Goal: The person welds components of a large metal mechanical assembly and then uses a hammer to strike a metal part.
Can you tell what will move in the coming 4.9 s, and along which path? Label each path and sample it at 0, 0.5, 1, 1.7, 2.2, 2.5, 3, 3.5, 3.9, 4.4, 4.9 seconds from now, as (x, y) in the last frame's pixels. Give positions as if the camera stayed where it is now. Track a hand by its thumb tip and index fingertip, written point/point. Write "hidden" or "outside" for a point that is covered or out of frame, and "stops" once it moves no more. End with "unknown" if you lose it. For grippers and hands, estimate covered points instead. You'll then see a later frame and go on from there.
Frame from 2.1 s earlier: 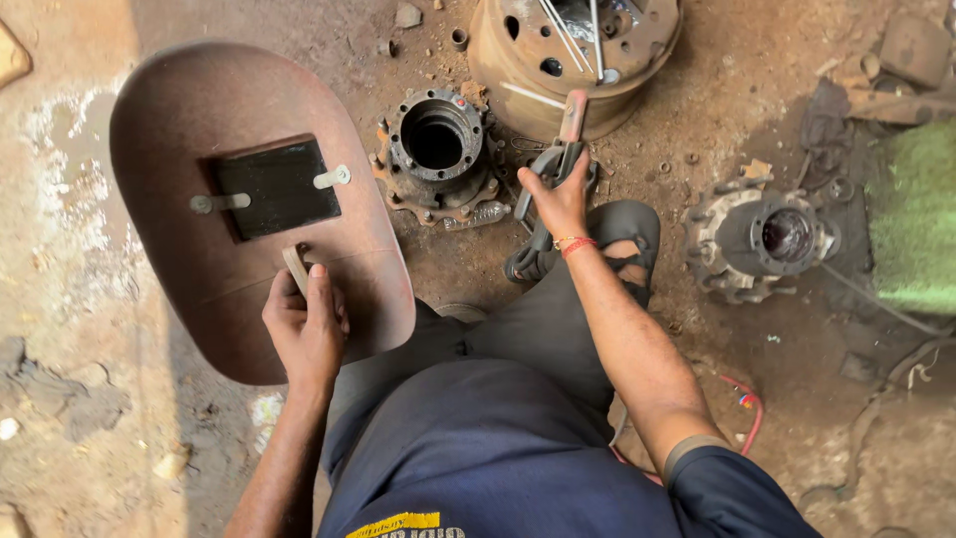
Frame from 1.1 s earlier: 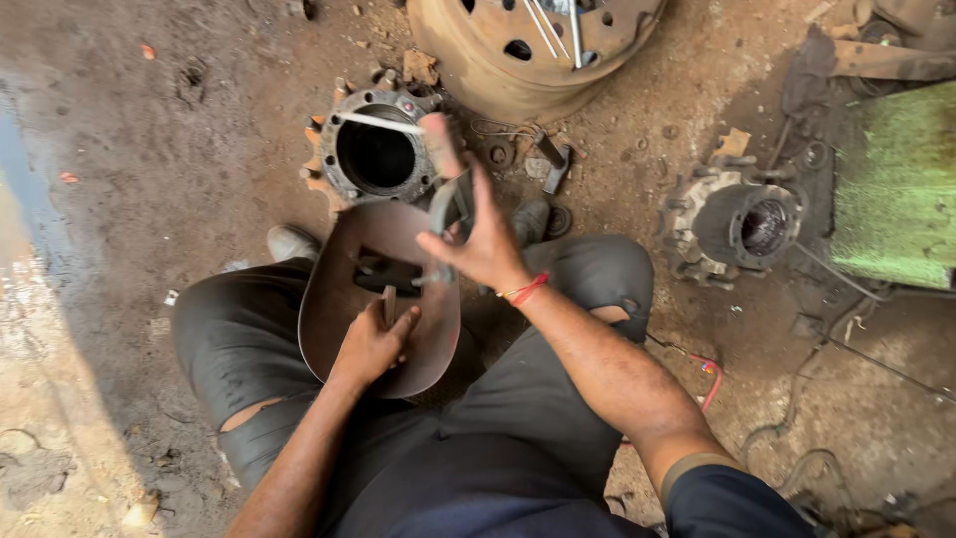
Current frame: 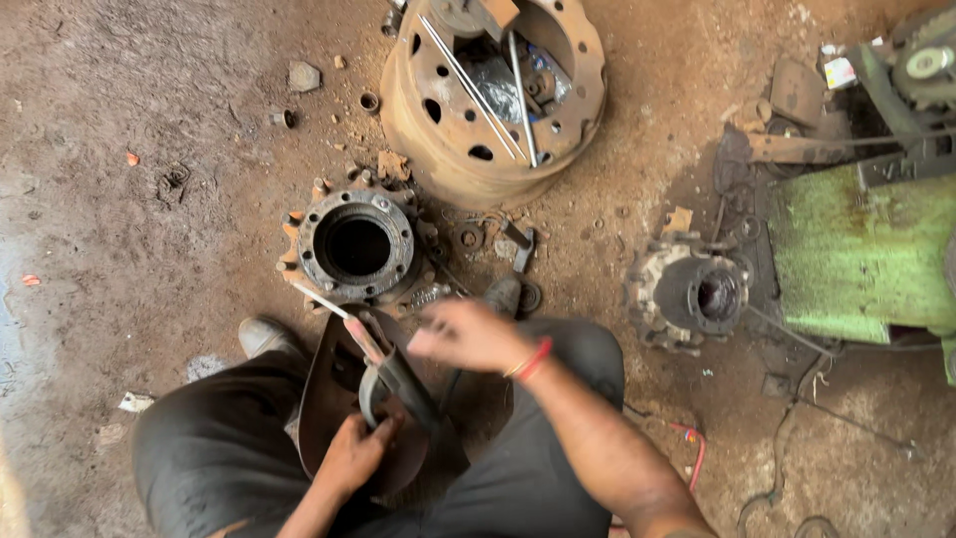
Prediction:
brown handheld welding shield: (351, 400) (347, 386) (352, 388) (366, 383) (358, 379) (359, 374) (357, 377) (358, 381) (362, 376) stops
electrode holder with welding rod: (391, 377) (395, 376) (407, 377) (412, 349) stops
metal hammer: (517, 242) (521, 241) (525, 241) (504, 222) (437, 209) (421, 210) (426, 213) (431, 216) (439, 212) (414, 225) (430, 215)
left hand: (395, 418)/(391, 433) (400, 414)/(387, 436) (406, 411)/(386, 436) (415, 404)/(401, 408) (412, 407)/(399, 414) (413, 407)/(402, 415) (412, 406)/(398, 418) (412, 408)/(398, 416) stops
right hand: (420, 350)/(425, 311) (491, 230)/(490, 217) (531, 264)/(538, 256) (538, 283)/(537, 262) (425, 239)/(438, 241) (410, 244)/(418, 244) (420, 246)/(432, 247) (420, 248)/(434, 250) (426, 248)/(434, 252) (412, 260)/(422, 260) (422, 252)/(435, 254)

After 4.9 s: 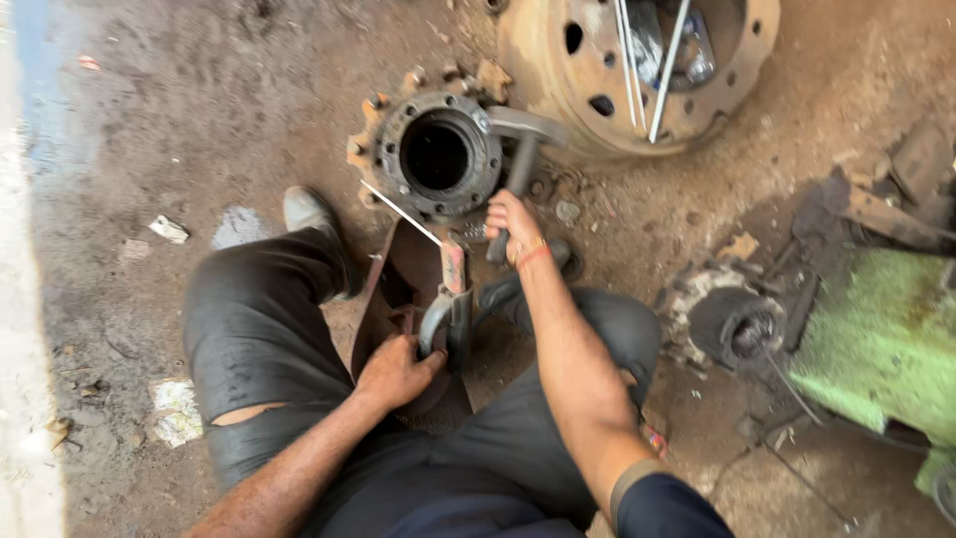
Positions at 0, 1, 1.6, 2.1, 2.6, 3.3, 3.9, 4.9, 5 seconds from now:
metal hammer: (520, 166) (897, 139) (810, 35) (504, 147) (901, 260) (875, 253) (768, 228) (576, 186) (579, 208)
right hand: (492, 198)/(505, 207) outside/(903, 132) (666, 118)/(673, 111) (493, 197)/(498, 205) (755, 133)/(751, 104) (748, 119)/(744, 94) (615, 146)/(623, 143) (544, 219)/(541, 219) (577, 206)/(575, 213)

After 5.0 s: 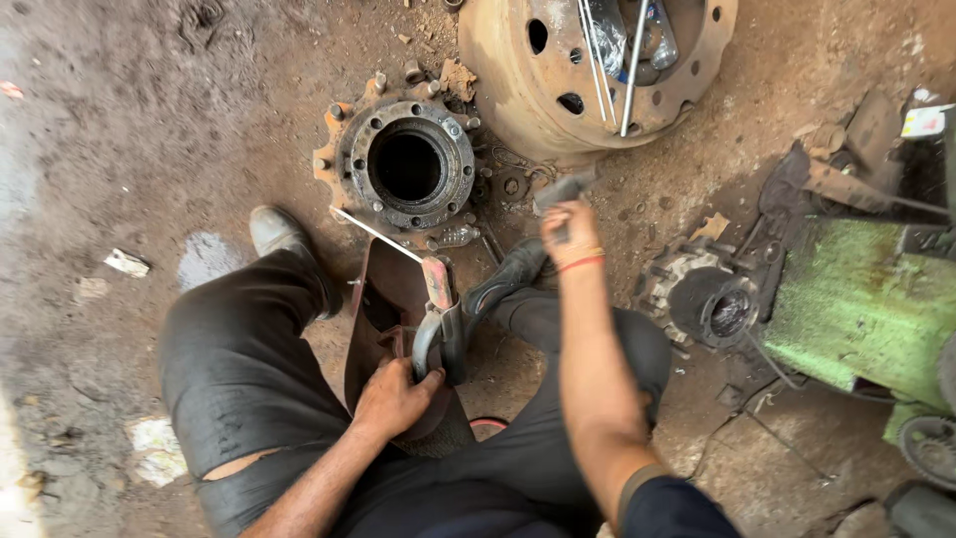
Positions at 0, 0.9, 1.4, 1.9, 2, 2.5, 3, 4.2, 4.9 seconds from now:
brown handheld welding shield: (388, 326) (386, 331) (397, 360) (378, 358) (378, 363) (397, 383) (374, 378) (180, 386) (329, 366)
electrode holder with welding rod: (445, 312) (442, 326) (591, 351) (604, 328) (608, 326) (596, 311) (586, 283) (584, 287) (581, 292)
metal hammer: (563, 197) (607, 255) stops
left hand: (440, 374)/(423, 375) (438, 372)/(427, 351) (422, 378)/(418, 360) (362, 387)/(374, 391) (365, 392)/(375, 400) (403, 425)/(409, 402) (403, 419)/(393, 416) (270, 439)/(257, 427) (338, 445)/(318, 431)
right hand: (561, 196)/(559, 204) (417, 399)/(454, 324) (536, 373)/(601, 328) (562, 333)/(610, 307) (564, 330)/(611, 306) (565, 315)/(602, 288) (566, 292)/(605, 266) (560, 291)/(599, 267) (555, 295)/(592, 271)

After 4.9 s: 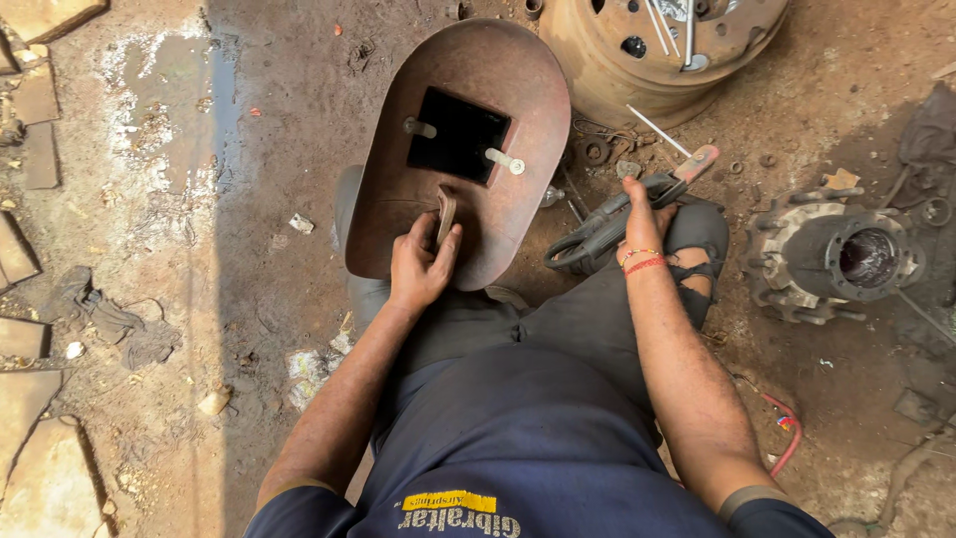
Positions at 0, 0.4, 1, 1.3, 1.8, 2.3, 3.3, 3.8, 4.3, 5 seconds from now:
brown handheld welding shield: (456, 154) (460, 156) (463, 161) (463, 162) (465, 163) (465, 163) (443, 148) (414, 72) (414, 70) (430, 67)
electrode holder with welding rod: (654, 191) (658, 193) (661, 191) (661, 192) (661, 191) (662, 193) (660, 170) (616, 88) (598, 84) (589, 104)
left hand: (457, 228)/(444, 228) (459, 229)/(445, 230) (461, 232)/(447, 231) (462, 232)/(449, 228) (463, 233)/(449, 220) (464, 232)/(452, 223) (449, 217)/(444, 218) (446, 118)/(451, 134) (451, 116)/(456, 126) (461, 112)/(466, 118)
right hand: (627, 181)/(665, 183) (627, 182)/(668, 189) (626, 182)/(672, 192) (628, 182)/(670, 190) (626, 183)/(671, 191) (627, 185)/(672, 193) (620, 177)/(667, 161) (576, 129)/(645, 61) (570, 130)/(622, 57) (561, 147)/(605, 80)

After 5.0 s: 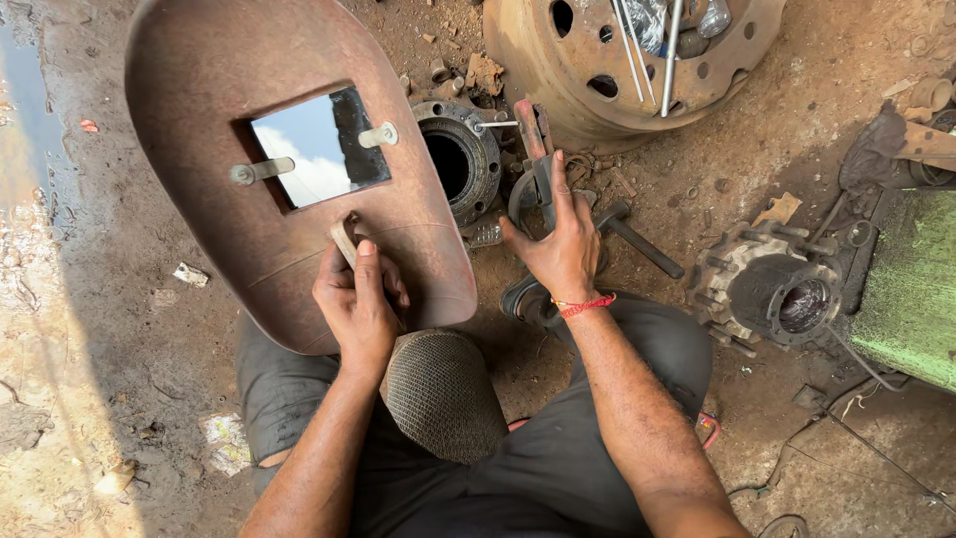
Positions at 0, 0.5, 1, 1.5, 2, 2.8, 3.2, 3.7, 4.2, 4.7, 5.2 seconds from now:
brown handheld welding shield: (306, 169) (396, 169) (417, 171) (361, 157) (396, 173) (332, 184) (339, 152) (332, 137) (336, 139) (436, 159) (500, 187)
electrode holder with welding rod: (542, 176) (540, 187) (552, 180) (565, 173) (557, 152) (568, 164) (560, 178) (555, 188) (549, 187) (557, 228) (552, 210)
left hand: (366, 244)/(374, 233) (421, 259)/(424, 269) (430, 265)/(431, 274) (405, 235)/(407, 241) (418, 236)/(408, 244) (383, 239)/(385, 241) (389, 218)/(391, 218) (383, 210)/(389, 211) (387, 212)/(395, 220) (449, 241)/(438, 258) (480, 272)/(460, 283)
right hand: (506, 224)/(565, 151) (511, 217)/(557, 152) (513, 218)/(549, 164) (526, 215)/(598, 150) (516, 196)/(581, 125) (524, 214)/(605, 148) (520, 232)/(590, 158) (520, 241)/(580, 167) (513, 238)/(573, 165) (520, 241)/(563, 184) (543, 231)/(596, 173)

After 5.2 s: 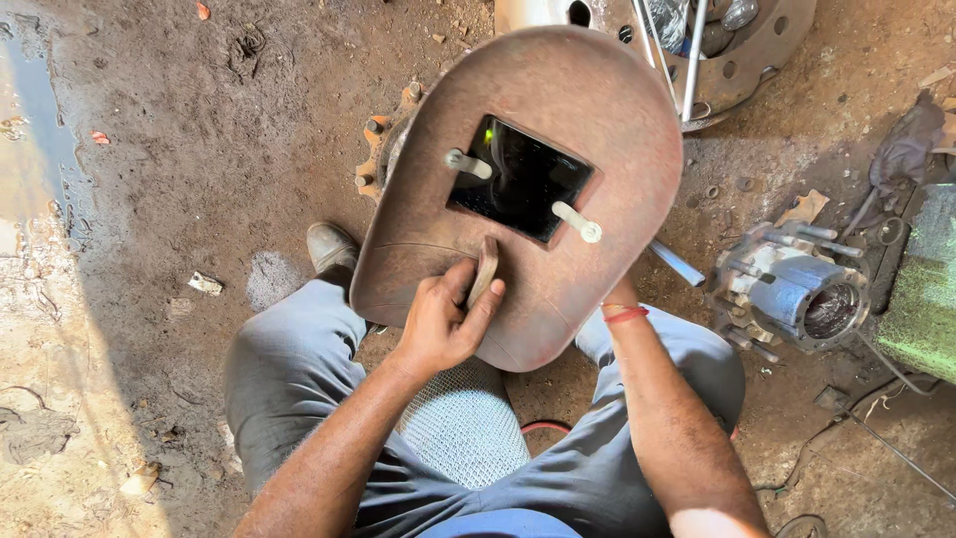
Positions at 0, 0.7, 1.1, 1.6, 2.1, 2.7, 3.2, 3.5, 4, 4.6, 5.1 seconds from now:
brown handheld welding shield: (517, 197) (323, 154) (385, 163) (514, 200) (517, 200) (514, 197) (511, 196) (387, 147) (310, 159) (334, 158) (344, 157)
electrode holder with welding rod: (570, 215) (562, 188) (560, 189) hidden hidden hidden hidden (598, 160) (582, 166) (554, 181) (552, 183)
left hand: (498, 285)/(477, 295) (379, 222)/(388, 229) (427, 238)/(430, 249) (494, 288)/(474, 295) (498, 288)/(476, 298) (496, 285)/(477, 294) (494, 286)/(474, 296) (419, 225)/(421, 230) (359, 210)/(373, 223) (384, 222)/(394, 234) (394, 225)/(401, 238)
right hand: (560, 235)/(617, 176) (526, 238)/(589, 166) (523, 241)/(588, 164) (544, 247)/(564, 216) (542, 253)/(564, 216) (542, 256)/(570, 215) (540, 256)/(577, 211) (546, 211)/(631, 152) (537, 218)/(615, 148) (517, 236)/(581, 159) (513, 237)/(578, 158)

